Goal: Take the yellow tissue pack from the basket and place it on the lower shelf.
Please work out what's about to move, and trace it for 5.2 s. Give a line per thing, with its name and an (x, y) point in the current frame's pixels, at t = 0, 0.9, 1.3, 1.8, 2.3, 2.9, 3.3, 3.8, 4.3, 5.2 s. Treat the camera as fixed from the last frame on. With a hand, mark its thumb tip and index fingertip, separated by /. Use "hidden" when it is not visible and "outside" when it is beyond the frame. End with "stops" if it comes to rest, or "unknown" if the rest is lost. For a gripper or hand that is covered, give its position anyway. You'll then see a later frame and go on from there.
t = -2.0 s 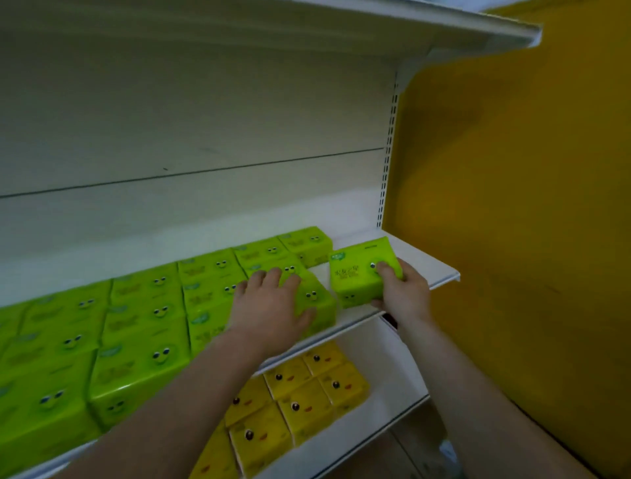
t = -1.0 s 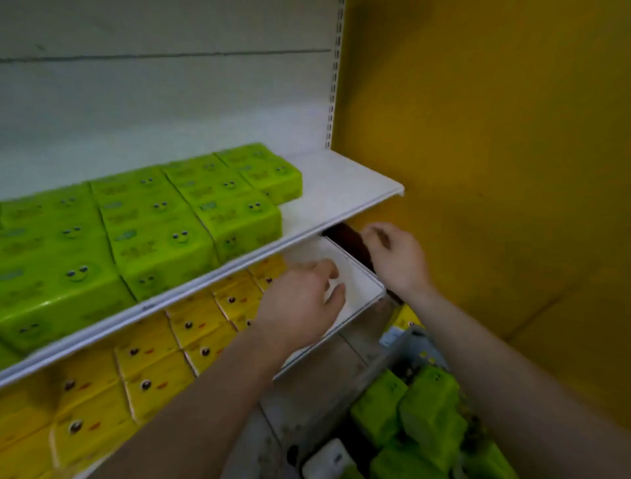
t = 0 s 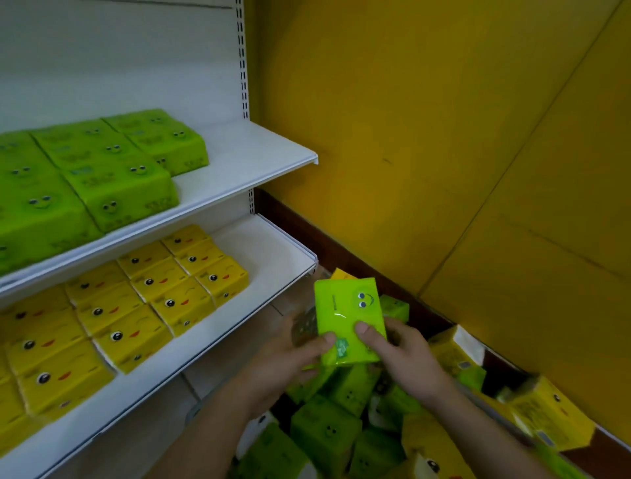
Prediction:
green tissue pack: (349, 320) (215, 152) (189, 160) (200, 162) stops
green tissue pack: (291, 355) (291, 355) (291, 355) (291, 355) (299, 363) (328, 332) (202, 268) outside outside outside
left hand: (340, 336)/(320, 308) (139, 136)/(129, 140) (127, 198)/(126, 166) (277, 273)/(265, 280) (289, 378)/(281, 368) (303, 336)/(300, 319) (175, 233)/(165, 242) outside outside outside
right hand: (355, 326)/(352, 330) (189, 173)/(225, 132) (183, 165)/(187, 154) (298, 231)/(295, 217) (317, 373)/(314, 333) (347, 299)/(339, 307) (224, 270)/(231, 240) outside outside outside

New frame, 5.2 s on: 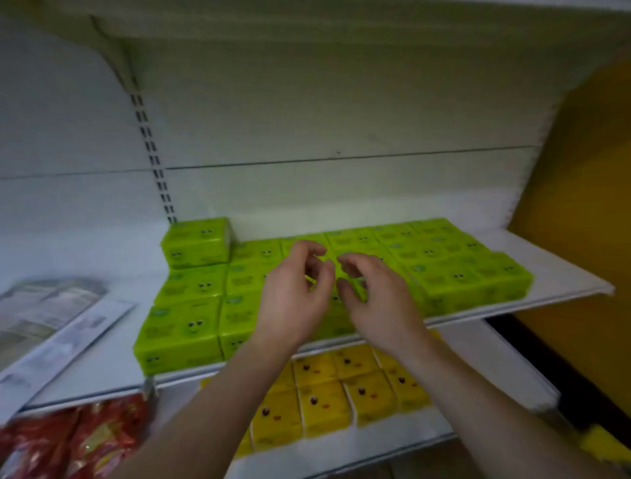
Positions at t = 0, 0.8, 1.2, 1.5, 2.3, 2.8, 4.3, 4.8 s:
green tissue pack: outside outside outside outside (356, 310) (206, 271) hidden hidden
left hand: (330, 259)/(326, 251) outside outside outside (327, 309)/(312, 297) (170, 274)/(165, 270) outside outside
right hand: (339, 282)/(337, 260) outside outside outside (364, 353)/(378, 287) (210, 280)/(219, 251) outside outside

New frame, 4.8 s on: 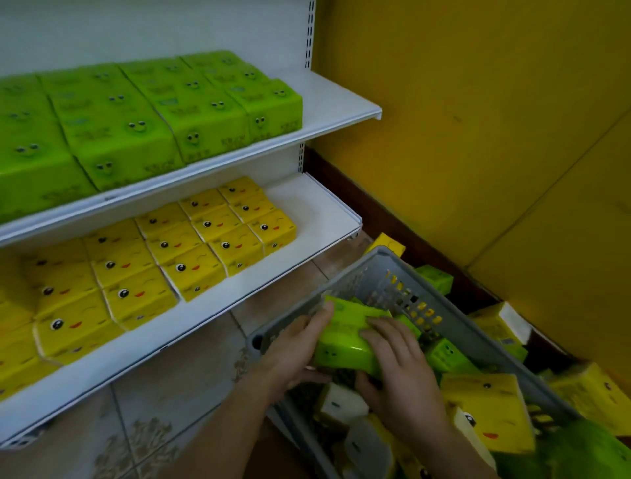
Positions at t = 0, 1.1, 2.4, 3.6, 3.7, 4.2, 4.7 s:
green tissue pack: (350, 334) outside hidden hidden outside stops
yellow tissue pack: (468, 435) (468, 435) (468, 435) (325, 324) (274, 300) (13, 330) outside
left hand: (334, 305)/(332, 315) outside (352, 320)/(352, 314) (310, 289)/(307, 271) (258, 268)/(262, 261) outside outside
right hand: (358, 374)/(361, 332) outside (367, 304)/(360, 283) (352, 280)/(338, 263) (295, 298)/(302, 245) (51, 353)/(57, 284) outside

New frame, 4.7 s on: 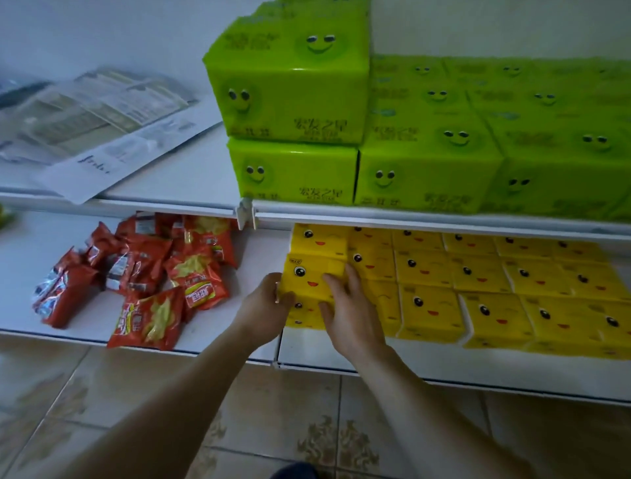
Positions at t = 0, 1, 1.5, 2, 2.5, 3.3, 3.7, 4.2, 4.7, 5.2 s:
yellow tissue pack: outside outside outside outside hidden (412, 276) (386, 256) (370, 219) (369, 232) (369, 232)
left hand: (290, 291)/(286, 279) outside outside outside outside (348, 255)/(339, 258) (333, 268)/(320, 241) (332, 267)/(317, 237) (423, 271)/(404, 252) outside
right hand: (320, 298)/(326, 268) outside outside outside outside (438, 274)/(440, 266) (390, 277)/(393, 253) (378, 228)/(377, 217) (462, 283)/(461, 255) outside

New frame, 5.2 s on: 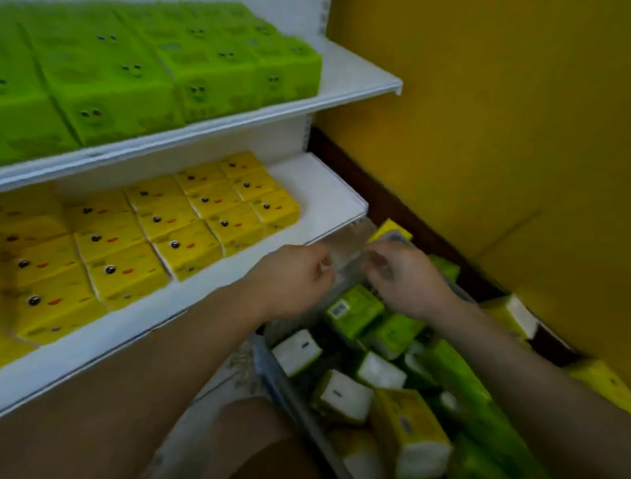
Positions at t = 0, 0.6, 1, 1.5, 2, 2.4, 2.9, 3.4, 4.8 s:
green tissue pack: hidden (459, 367) (433, 334) (259, 212) outside outside outside outside outside
yellow tissue pack: (409, 433) (409, 433) (409, 433) hidden hidden hidden hidden hidden (352, 305)
left hand: (333, 267)/(324, 267) (421, 392)/(414, 381) (417, 324)/(406, 311) (221, 194)/(201, 182) outside outside outside (222, 122)/(221, 158) (340, 270)/(330, 270)
right hand: (364, 265)/(361, 264) (455, 394)/(481, 355) (453, 370)/(444, 336) (312, 216)/(311, 182) outside outside outside (270, 99)/(275, 65) (397, 289)/(370, 287)

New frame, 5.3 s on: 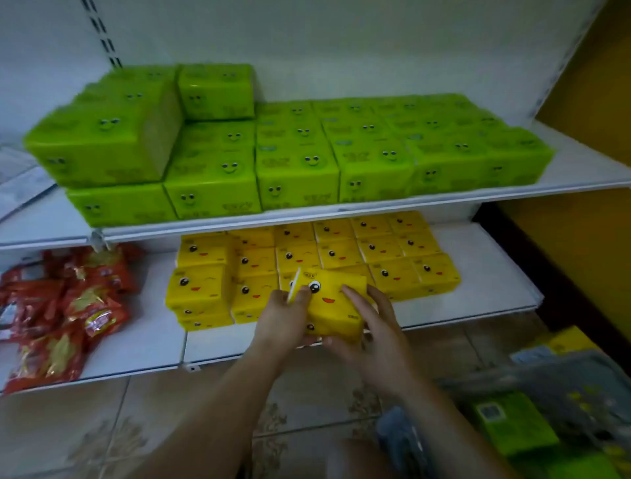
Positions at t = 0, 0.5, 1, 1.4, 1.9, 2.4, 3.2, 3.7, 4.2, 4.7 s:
yellow tissue pack: (330, 302) (249, 248) stops
yellow tissue pack: hidden hidden hidden hidden outside outside (465, 387) (270, 291) (242, 280) (248, 285)
left hand: (307, 282)/(298, 293) (215, 272)/(212, 259) (220, 274)/(219, 254) (412, 337)/(407, 331) outside outside (420, 356)/(416, 339) (228, 294)/(227, 293) (214, 301)/(214, 292) (378, 294)/(375, 299)
right hand: (326, 334)/(344, 287) (259, 261)/(262, 243) (272, 263)/(273, 242) (440, 328)/(437, 303) outside outside (479, 370)/(478, 349) (286, 282)/(300, 270) (264, 273)/(274, 285) (397, 300)/(389, 304)

